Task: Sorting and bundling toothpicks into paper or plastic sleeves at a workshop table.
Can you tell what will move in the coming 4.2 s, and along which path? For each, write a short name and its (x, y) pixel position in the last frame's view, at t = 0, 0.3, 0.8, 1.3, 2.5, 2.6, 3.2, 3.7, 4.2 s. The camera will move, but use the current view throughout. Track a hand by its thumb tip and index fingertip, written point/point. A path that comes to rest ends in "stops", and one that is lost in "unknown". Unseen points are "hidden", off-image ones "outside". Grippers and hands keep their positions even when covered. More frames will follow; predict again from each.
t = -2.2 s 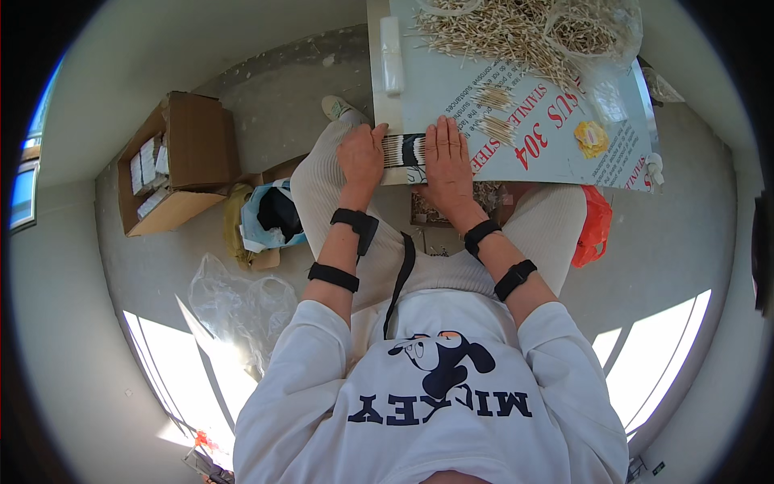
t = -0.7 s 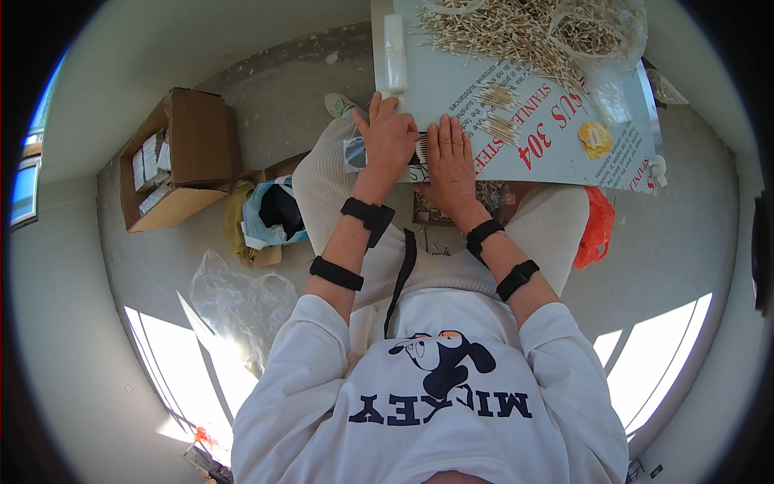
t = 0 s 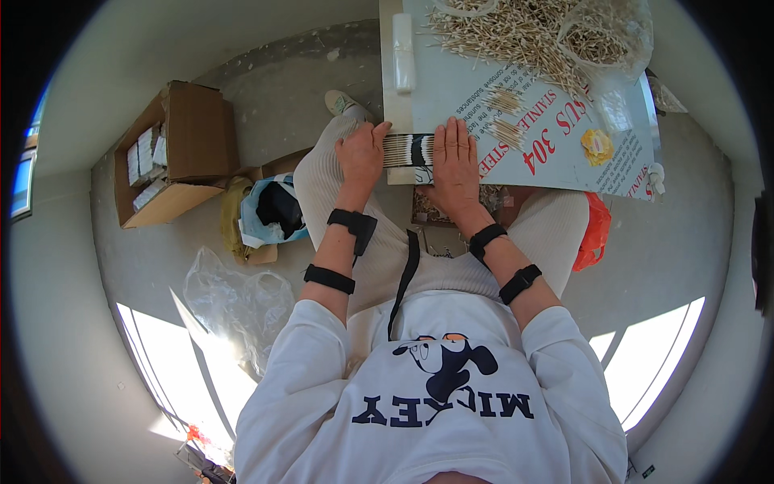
row of wooden cotton swabs: (435, 150) (427, 149) (418, 149) (423, 150) (390, 152) (389, 151) (384, 151) stops
small bunch of wooden cotton swabs: (508, 133) (508, 133) (508, 133) (508, 133) (508, 133) (508, 133) (504, 132) (499, 130) (440, 141)
left hand: (384, 126)/(373, 138) (389, 122)/(378, 139) (391, 122)/(383, 138) (367, 122)/(364, 136) (368, 124)/(372, 139) (365, 124)/(370, 140) (408, 153)/(402, 150) (428, 176)/(422, 173) (431, 175)/(430, 165)
right hand: (423, 184)/(442, 126) (417, 185)/(435, 127) (404, 183)/(422, 126) (422, 195)/(452, 128) (396, 196)/(415, 131) (397, 195)/(416, 130) (510, 150)/(519, 125) (511, 144)/(510, 124) (462, 155)/(451, 132)

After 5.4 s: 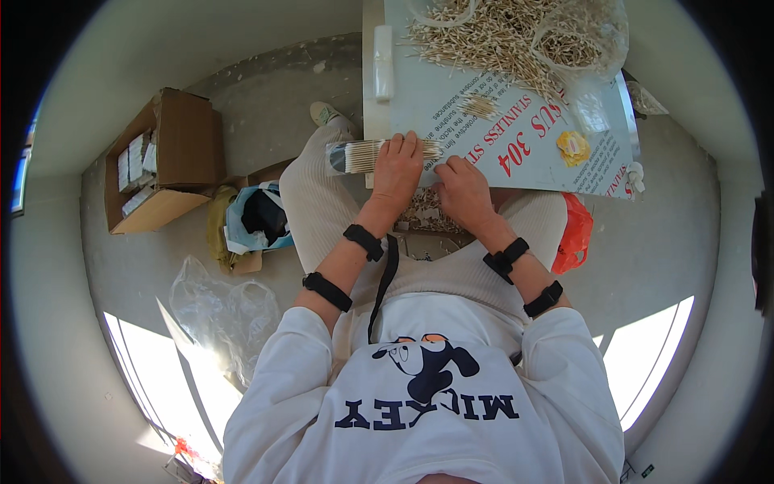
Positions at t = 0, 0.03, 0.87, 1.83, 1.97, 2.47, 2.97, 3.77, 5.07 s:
small bunch of wooden cotton swabs: (424, 150) (424, 150) (415, 152) (416, 150) (415, 150) (416, 150) (408, 146) (407, 153) (412, 153)
left hand: (414, 160)/(418, 139) (413, 160)/(417, 140) (413, 158)/(414, 157) (414, 161)/(419, 160) (413, 162)/(420, 158) (413, 163)/(420, 160) (417, 153)/(417, 153) (402, 165)/(403, 162) (404, 150)/(406, 148)

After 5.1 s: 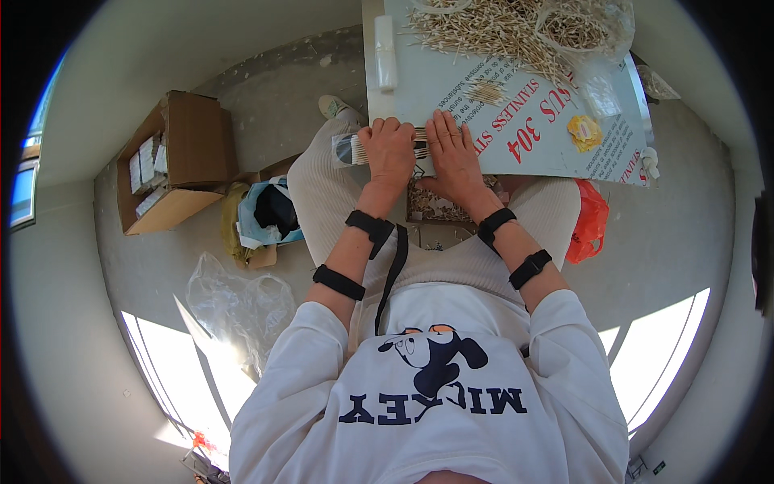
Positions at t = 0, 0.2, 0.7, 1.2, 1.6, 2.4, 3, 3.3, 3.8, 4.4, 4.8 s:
left hand: (410, 140)/(412, 138) (408, 142)/(411, 141) (402, 143)/(407, 142) (403, 140)/(409, 138) (403, 139)/(408, 136) (404, 138)/(410, 135) (425, 133)/(427, 117) (423, 130)/(427, 117) (412, 118)/(421, 108) (403, 164)/(398, 140) (408, 173)/(406, 147)

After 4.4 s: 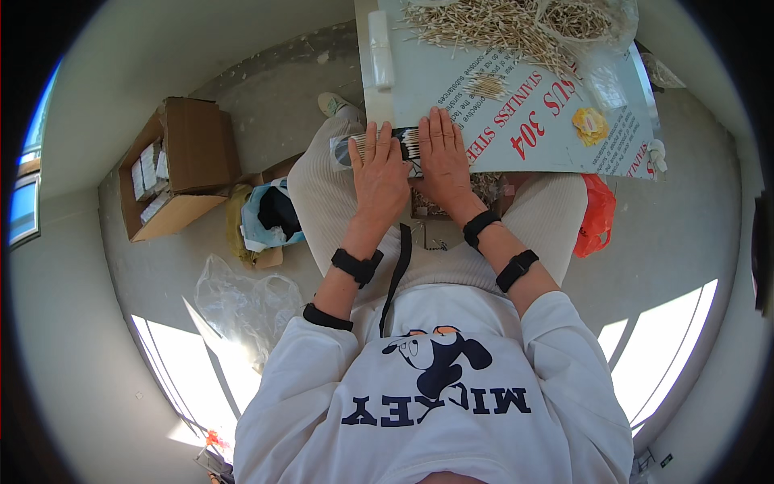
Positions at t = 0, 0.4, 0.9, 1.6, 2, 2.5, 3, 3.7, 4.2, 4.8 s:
small bunch of wooden cotton swabs: (414, 144) (411, 144) (411, 144) (413, 146) (413, 144) (411, 143) (411, 144) (415, 143) (394, 144) (406, 142)
left hand: (403, 165)/(397, 140) (409, 173)/(405, 146) (410, 168)/(406, 150) (398, 144)/(402, 140) (402, 138)/(402, 133) (400, 127)/(408, 112) (394, 130)/(405, 111) (359, 120)/(353, 132) (363, 119)/(365, 132) (354, 117)/(355, 133)

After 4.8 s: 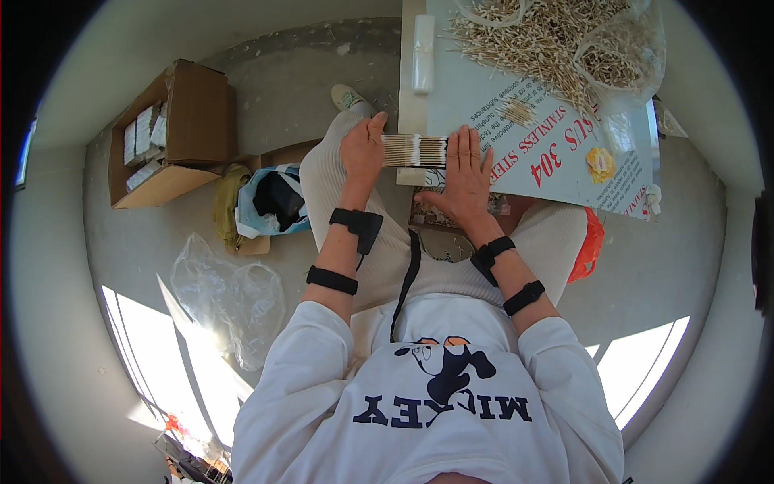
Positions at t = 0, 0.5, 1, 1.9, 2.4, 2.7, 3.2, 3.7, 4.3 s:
small bunch of wooden cotton swabs: (432, 150) (424, 151) (399, 152) (392, 150) stops
small bunch of wooden cotton swabs: (518, 111) (518, 111) (518, 111) (518, 111) (512, 110) (500, 121) (457, 142) stops
left hand: (380, 115)/(375, 131) (374, 122)/(375, 134) (374, 121)/(376, 136) (351, 124)/(356, 137) (382, 147)/(376, 153) (398, 159)/(392, 165) (439, 164)/(438, 150) (460, 164)/(448, 138) (453, 147)/(448, 127)
right hand: (420, 197)/(457, 133) (415, 195)/(448, 133) (407, 200)/(432, 134) (429, 172)/(458, 128) (489, 126)/(518, 97) (471, 142)/(505, 108) (437, 167)/(467, 127) (452, 161)/(468, 126) (442, 167)/(468, 129)

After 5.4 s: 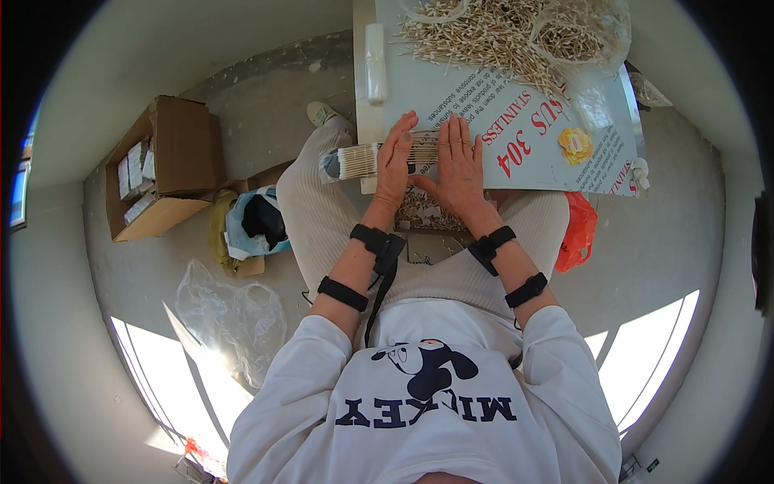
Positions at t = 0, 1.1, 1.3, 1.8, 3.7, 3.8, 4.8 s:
right hand: (411, 178)/(448, 125) (444, 143)/(441, 141) (446, 142)/(443, 140) (448, 143)/(446, 140) (417, 194)/(428, 130) (414, 193)/(426, 131) (406, 192)/(422, 134)

